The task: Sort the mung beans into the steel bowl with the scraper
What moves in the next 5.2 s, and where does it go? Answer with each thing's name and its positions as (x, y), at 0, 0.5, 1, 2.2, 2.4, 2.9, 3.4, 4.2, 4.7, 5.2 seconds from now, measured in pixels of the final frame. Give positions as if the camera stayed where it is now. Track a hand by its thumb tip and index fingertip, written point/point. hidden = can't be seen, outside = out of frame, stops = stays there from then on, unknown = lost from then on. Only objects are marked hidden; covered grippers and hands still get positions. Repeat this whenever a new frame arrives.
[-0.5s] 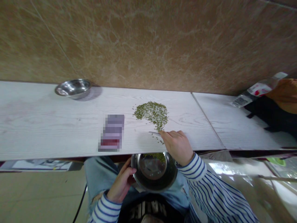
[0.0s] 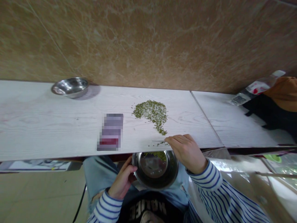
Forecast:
large steel bowl: (155, 170) (159, 172) (154, 173) (156, 171) (156, 169) (156, 168) (158, 169) (159, 169) (161, 169) (161, 170)
small clear scraper: (162, 142) (160, 144) (152, 140) (163, 131) (159, 125) (159, 113) (163, 115) (171, 115) (165, 124) (170, 127)
left hand: (136, 167)/(138, 156) (142, 171)/(143, 159) (135, 173)/(137, 161) (137, 168)/(138, 158) (137, 165)/(137, 155) (138, 162)/(138, 153) (139, 163)/(138, 153) (140, 163)/(140, 152) (142, 164)/(143, 154) (142, 165)/(143, 155)
right hand: (171, 143)/(165, 141) (167, 151)/(163, 145) (161, 145)/(157, 140) (172, 134)/(167, 132) (167, 126)/(162, 124) (166, 115)/(162, 113) (170, 117)/(167, 115) (177, 117)/(175, 114) (172, 128)/(169, 124) (177, 131)/(174, 127)

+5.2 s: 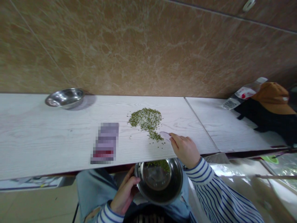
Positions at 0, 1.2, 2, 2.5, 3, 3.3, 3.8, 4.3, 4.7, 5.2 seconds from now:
small clear scraper: (165, 135) (162, 140) (166, 146) (170, 146) (168, 149) (172, 150) (171, 152) (167, 158) (157, 144) (164, 137)
left hand: (139, 177)/(139, 165) (138, 179)/(140, 166) (140, 180)/(140, 167) (140, 182)/(140, 170) (139, 183)/(141, 170) (140, 184)/(141, 171) (141, 184)/(142, 170) (141, 183)/(142, 171) (139, 182)/(140, 170) (139, 182)/(140, 170)
right hand: (173, 139)/(169, 135) (170, 143)/(167, 140) (174, 150)/(170, 145) (179, 151)/(176, 146) (176, 155)/(172, 149) (180, 155)/(176, 149) (179, 158)/(175, 151) (177, 161)/(171, 157) (165, 144)/(160, 141) (172, 139)/(169, 136)

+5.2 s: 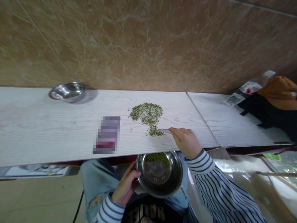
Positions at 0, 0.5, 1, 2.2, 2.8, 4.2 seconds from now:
small clear scraper: (165, 131) (171, 135) (172, 144) (172, 142) (170, 140) (165, 142)
right hand: (173, 133)/(169, 130) (179, 139)/(175, 134) (181, 150)/(177, 144) (181, 148)/(176, 142) (180, 146)/(175, 140) (174, 146)/(170, 141)

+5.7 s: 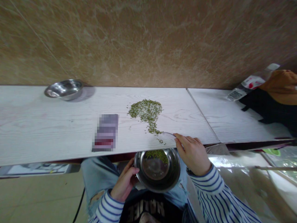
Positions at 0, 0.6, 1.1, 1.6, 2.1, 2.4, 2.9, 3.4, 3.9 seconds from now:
small clear scraper: (169, 136) (165, 137) (164, 136) (162, 137) (162, 138) (160, 137) (154, 142) (163, 141) (155, 150)
right hand: (178, 140)/(173, 135) (175, 141)/(170, 136) (173, 140)/(168, 135) (172, 139)/(167, 135) (172, 140)/(167, 137) (168, 140)/(163, 136) (164, 143)/(158, 142) (173, 147)/(167, 141) (165, 158)/(159, 150)

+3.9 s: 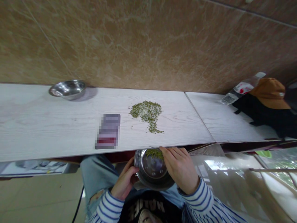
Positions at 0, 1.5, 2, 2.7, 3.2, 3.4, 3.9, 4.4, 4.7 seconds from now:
small clear scraper: (155, 147) (154, 119) (150, 128) (166, 134) (163, 135) (161, 135) (157, 136) stops
left hand: (139, 168)/(140, 157) (135, 161)/(134, 151) (135, 161)/(134, 151) (138, 161)/(138, 151) (137, 162)/(137, 151) (137, 162)/(138, 151) (136, 163)/(137, 153) stops
right hand: (165, 155)/(159, 147) (161, 125)/(156, 121) (159, 130)/(154, 128) (176, 138)/(171, 133) (171, 140)/(167, 135) (169, 140)/(165, 135) (167, 141)/(162, 135) stops

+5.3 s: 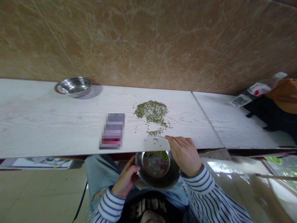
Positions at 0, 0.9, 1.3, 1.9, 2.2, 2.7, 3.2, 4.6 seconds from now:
large steel bowl: (157, 170) (156, 169) (157, 169) (155, 169) (154, 168) (151, 169) (146, 168) (154, 170)
small clear scraper: (161, 137) (158, 139) (161, 139) (157, 138) (155, 135) (149, 137) (131, 124) (157, 144)
left hand: (139, 167)/(140, 155) (138, 166)/(139, 156) (138, 167)/(139, 156) (137, 167)/(138, 156) (135, 167)/(136, 156) (132, 167)/(133, 156) (127, 169)/(129, 157) (135, 170)/(136, 158)
right hand: (170, 143)/(165, 137) (169, 145)/(163, 138) (171, 146)/(166, 140) (166, 143)/(161, 137) (163, 141)/(158, 135) (158, 141)/(152, 136) (140, 123)/(137, 123) (170, 145)/(163, 143)

